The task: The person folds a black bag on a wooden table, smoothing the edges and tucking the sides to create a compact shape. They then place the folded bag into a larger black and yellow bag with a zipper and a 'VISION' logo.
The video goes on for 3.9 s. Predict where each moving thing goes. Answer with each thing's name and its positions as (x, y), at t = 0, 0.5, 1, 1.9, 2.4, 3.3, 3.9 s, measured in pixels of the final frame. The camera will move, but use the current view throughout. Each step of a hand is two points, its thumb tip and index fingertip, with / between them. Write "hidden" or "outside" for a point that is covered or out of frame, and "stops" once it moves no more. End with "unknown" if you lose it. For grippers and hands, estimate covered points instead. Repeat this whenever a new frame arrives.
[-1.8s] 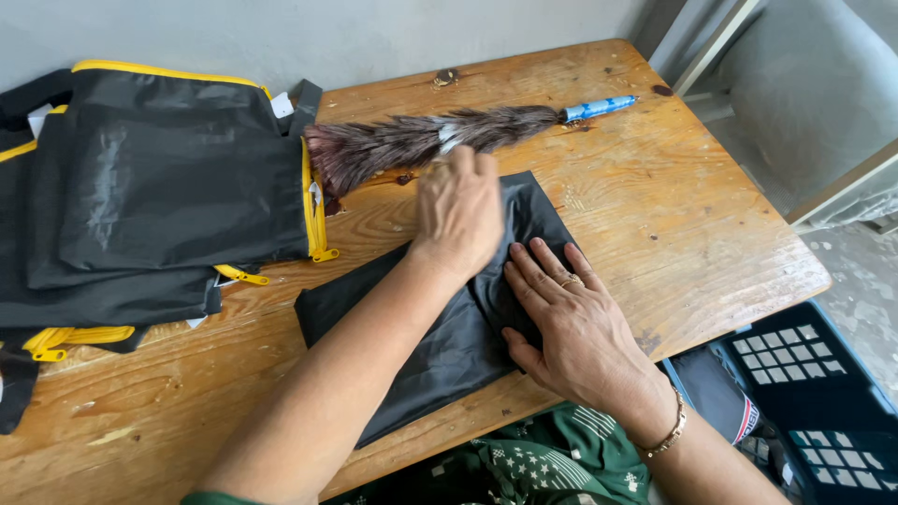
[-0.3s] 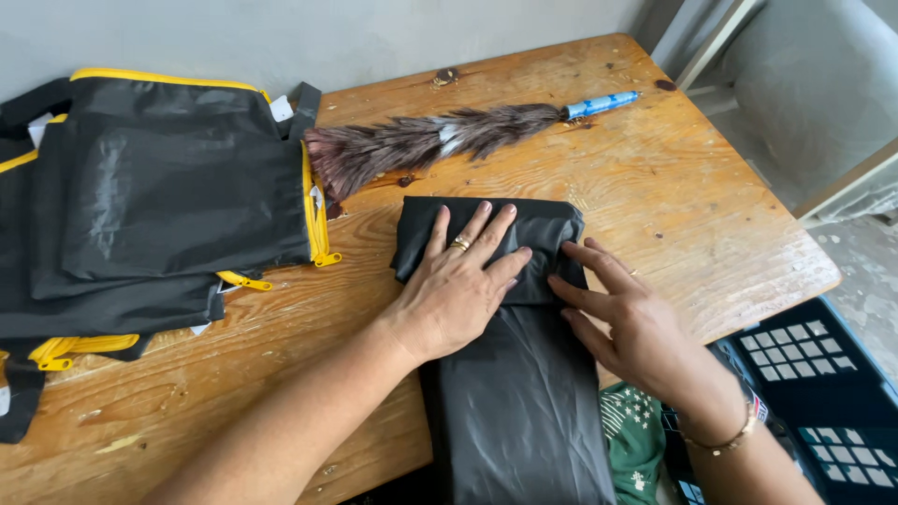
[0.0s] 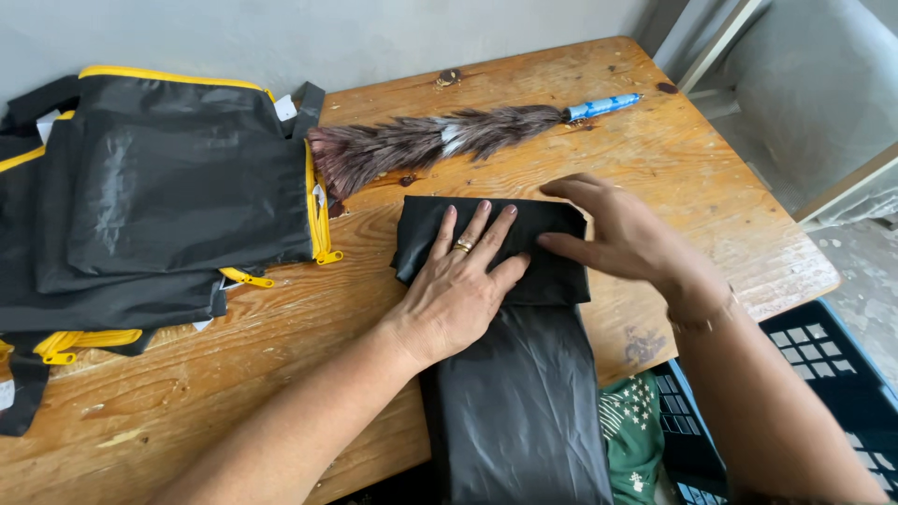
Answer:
black folded fabric bag: (508, 344) (511, 338) (515, 323) (496, 298) (499, 293) (500, 284) (493, 279)
left hand: (511, 281)/(523, 260) (520, 299)/(500, 269) (527, 321)/(510, 256) (549, 338)/(505, 322) (582, 386)/(541, 316) (546, 362)/(539, 319) (512, 342)/(552, 286)
right hand: (545, 240)/(537, 191) (524, 260)/(512, 221) (532, 245)/(523, 196) (540, 293)/(544, 257) (549, 302)/(537, 227) (556, 333)/(535, 295) (558, 321)/(529, 291)

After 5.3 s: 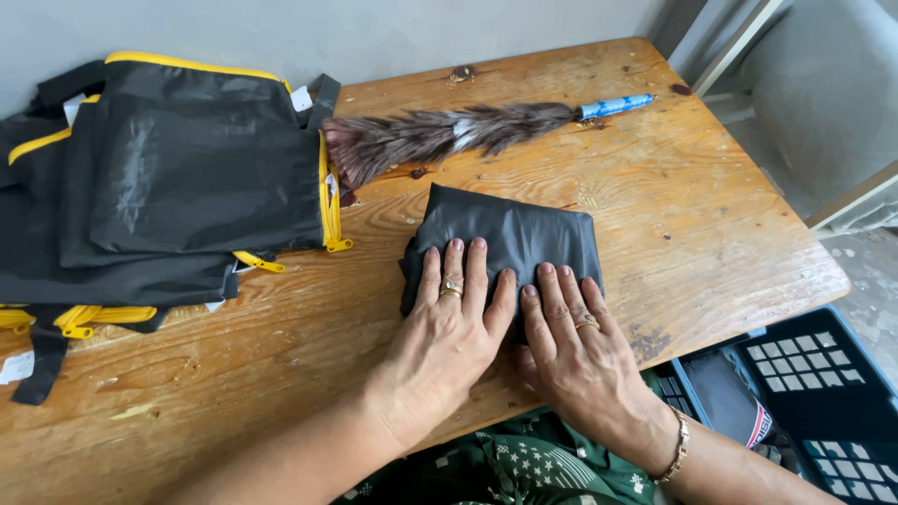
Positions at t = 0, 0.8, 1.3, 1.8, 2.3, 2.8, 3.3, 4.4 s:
black folded fabric bag: (502, 267) (500, 261) (495, 264) (492, 262) (490, 264) (492, 261) (521, 221) (499, 196)
left hand: (481, 342)/(509, 272) (518, 263)/(509, 193) (515, 276)/(503, 202) (514, 276)/(498, 207) (516, 273)/(498, 204) (514, 269)/(488, 203) (474, 218)/(419, 142) (470, 241)/(439, 136)
right hand: (525, 342)/(526, 290) (503, 277)/(536, 192) (496, 293)/(525, 203) (494, 287)/(521, 206) (514, 271)/(525, 202) (522, 246)/(579, 184) (543, 230)/(585, 178) (516, 253)/(561, 198)

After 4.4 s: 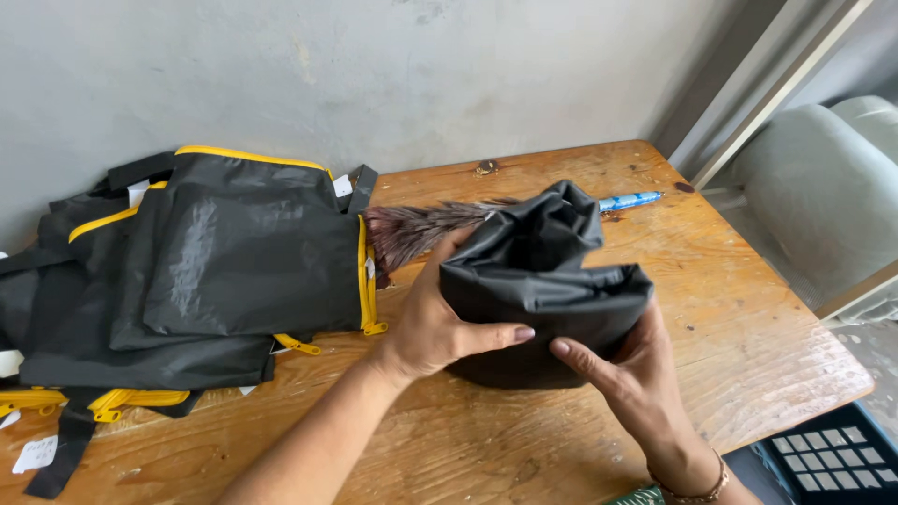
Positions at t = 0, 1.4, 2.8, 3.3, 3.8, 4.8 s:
black folded fabric bag: (544, 292) (547, 318) (528, 306) (514, 316) (532, 323) (546, 312)
left hand: (525, 338)/(492, 237) (470, 320)/(493, 264) (562, 367)/(553, 324) (484, 259)/(452, 225) (538, 273)/(491, 239) (525, 223)/(508, 246)
right hand: (558, 345)/(597, 292) (572, 483)/(556, 398) (560, 503)/(486, 469) unknown

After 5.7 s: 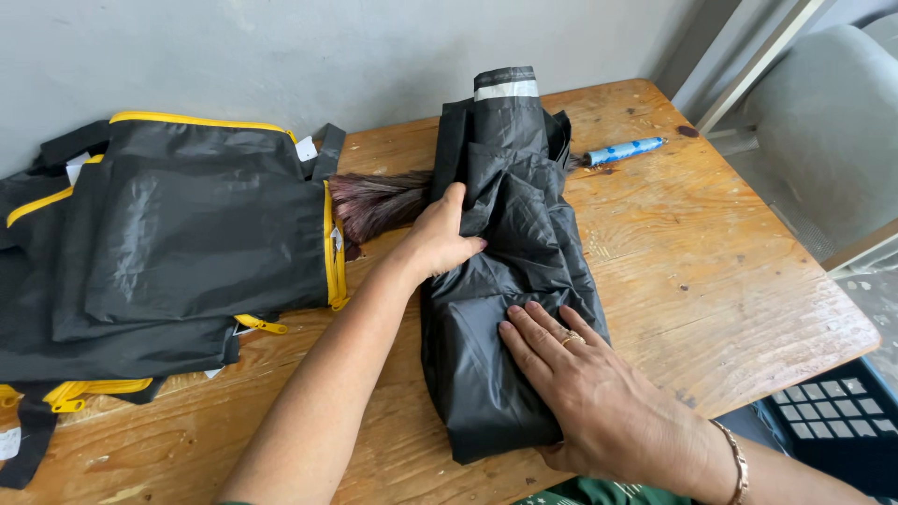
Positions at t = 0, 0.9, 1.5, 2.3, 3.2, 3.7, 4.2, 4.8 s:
black folded fabric bag: (512, 278) (527, 330) (523, 320) (534, 296) (517, 275) (517, 260) (526, 345) (523, 352)
left hand: (483, 244)/(464, 208) (487, 255)/(512, 219) (536, 211)/(477, 220) (495, 228)/(491, 221) (506, 279)/(494, 244) (492, 253)/(482, 255) (522, 225)/(475, 212) (500, 259)/(499, 268)
right hand: (544, 460)/(498, 328) (544, 466)/(481, 425) (586, 495)/(474, 417) (572, 395)/(521, 371) (525, 274)/(554, 233) (576, 366)/(524, 276) (600, 491)/(531, 378) (618, 471)/(534, 359)

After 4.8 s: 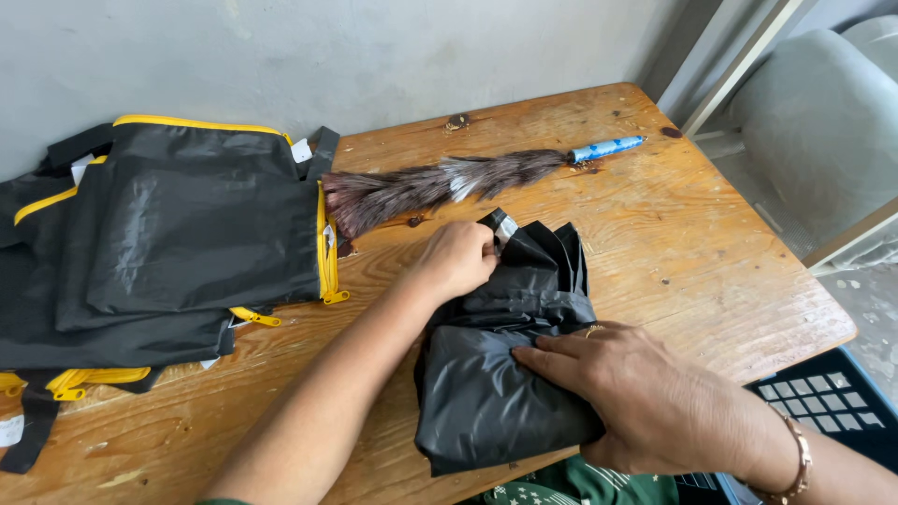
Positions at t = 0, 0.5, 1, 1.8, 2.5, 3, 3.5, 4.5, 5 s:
black folded fabric bag: (508, 344) (509, 343) (508, 350) (519, 328) (513, 281) (506, 270) (513, 292) (504, 292) (551, 286)
left hand: (488, 256)/(486, 265) (623, 257)/(527, 220) (555, 271)/(540, 275) (518, 278)/(504, 257) (482, 204)/(487, 231) (488, 180)/(464, 206) (491, 248)/(439, 254) (492, 321)/(483, 264) (512, 342)/(494, 199)
right hand: (595, 455)/(515, 348) (577, 465)/(509, 361) (576, 475)/(511, 368) (582, 340)/(514, 315) (548, 247)/(529, 243) (537, 240)/(522, 236) (563, 189)/(574, 170) (531, 287)/(565, 238) (540, 363)/(557, 264)

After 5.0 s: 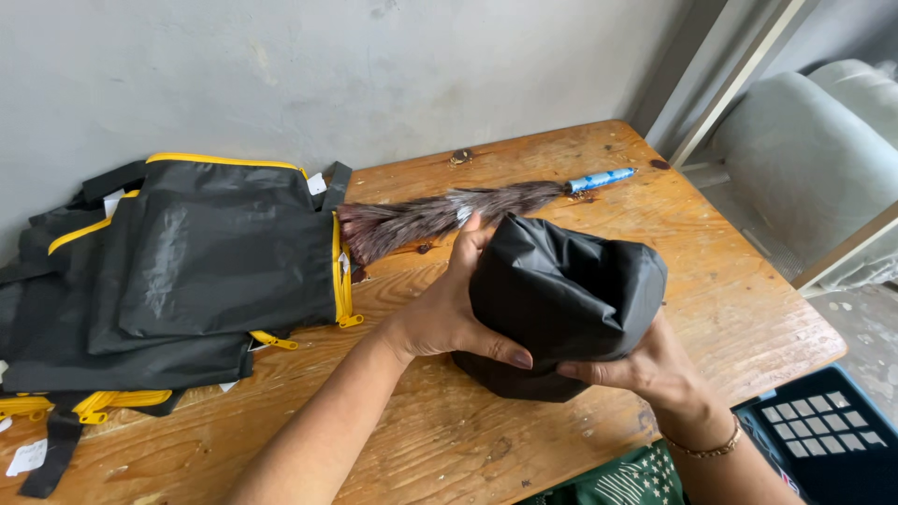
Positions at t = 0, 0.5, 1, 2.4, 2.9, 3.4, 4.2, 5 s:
black folded fabric bag: (558, 309) (585, 333) (591, 353) (560, 310) (566, 315) (576, 304) (506, 329) (500, 327)
left hand: (524, 361)/(503, 229) (548, 386)/(543, 276) (552, 397)/(544, 235) (548, 356)/(523, 273) (567, 368)/(523, 299) (564, 370)/(534, 298) (503, 267)/(496, 293) (543, 273)/(528, 243)
right hand: (550, 383)/(563, 288) (622, 392)/(629, 309) (682, 371)/(696, 264) (586, 397)/(635, 306) (559, 320)/(597, 334) (570, 314)/(628, 361) (494, 377)/(519, 293) (485, 383)/(505, 291)

